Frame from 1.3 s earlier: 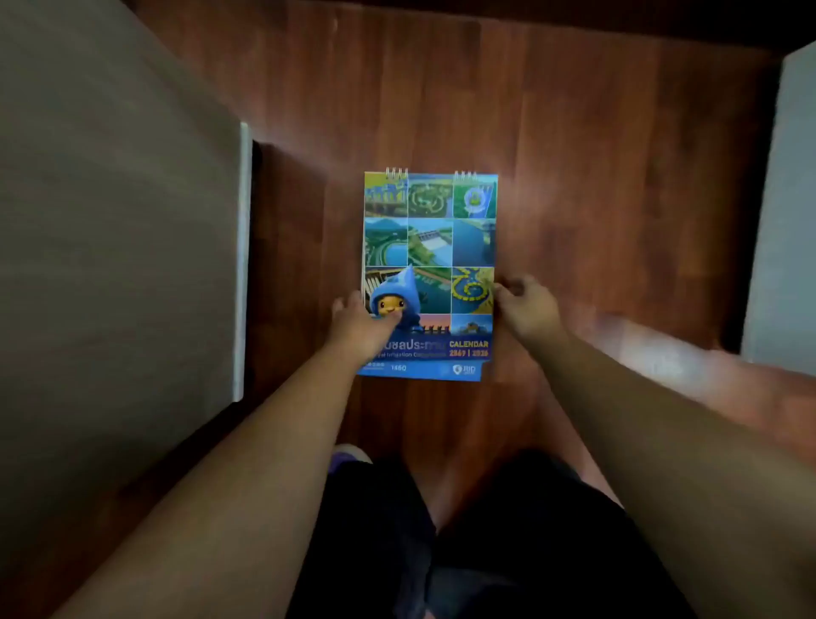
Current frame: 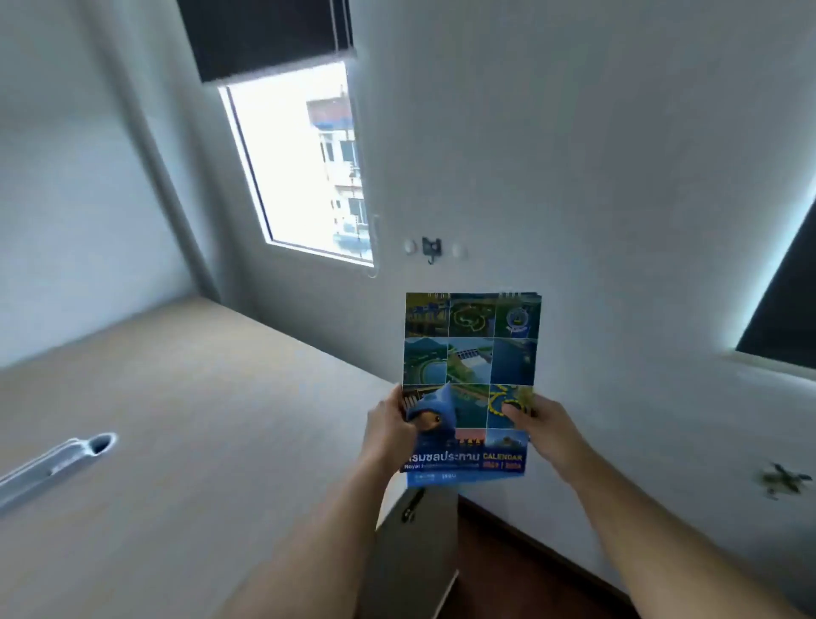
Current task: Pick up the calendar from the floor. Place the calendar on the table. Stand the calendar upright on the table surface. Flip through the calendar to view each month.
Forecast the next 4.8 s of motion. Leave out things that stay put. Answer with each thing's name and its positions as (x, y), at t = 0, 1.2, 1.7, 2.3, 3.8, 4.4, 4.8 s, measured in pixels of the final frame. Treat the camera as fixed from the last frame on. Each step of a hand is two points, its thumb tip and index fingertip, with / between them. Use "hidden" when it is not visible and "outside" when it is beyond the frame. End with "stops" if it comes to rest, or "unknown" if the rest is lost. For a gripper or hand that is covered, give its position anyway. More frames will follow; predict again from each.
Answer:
blue spiral-bound desk calendar: (469, 387) outside outside outside outside outside outside
left hand: (425, 425)/(424, 394) outside outside outside outside outside outside
right hand: (503, 410)/(499, 411) (47, 536)/(62, 540) (43, 498)/(66, 487) (59, 492)/(84, 493) (20, 519)/(37, 519) outside (14, 498)/(17, 457)

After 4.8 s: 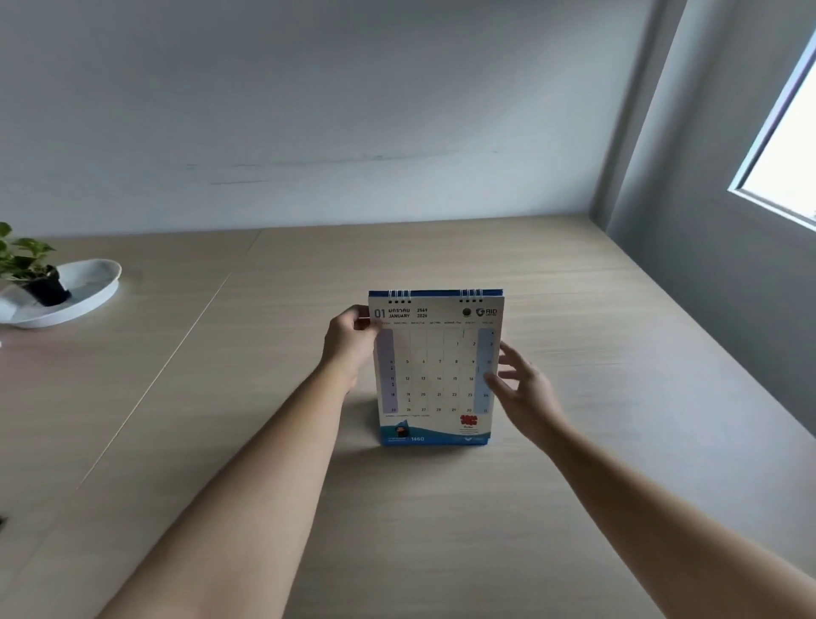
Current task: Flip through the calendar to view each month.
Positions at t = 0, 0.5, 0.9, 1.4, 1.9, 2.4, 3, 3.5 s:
blue spiral-bound desk calendar: (436, 369) (434, 376) (438, 364) (439, 363) (438, 361) (443, 365) (444, 358) (455, 361)
left hand: (381, 319)/(385, 318) (377, 318)/(382, 318) (351, 286)/(391, 306) (395, 323)/(395, 318) (390, 325)/(390, 317) (377, 283)/(410, 303) (400, 305)/(403, 311) (406, 312)/(413, 313)
right hand: (484, 373)/(492, 336) (478, 392)/(490, 360) (553, 274)/(497, 295) (485, 345)/(495, 308) (480, 388)/(498, 342) (514, 340)/(489, 352) (484, 290)/(485, 277) (490, 334)/(500, 318)

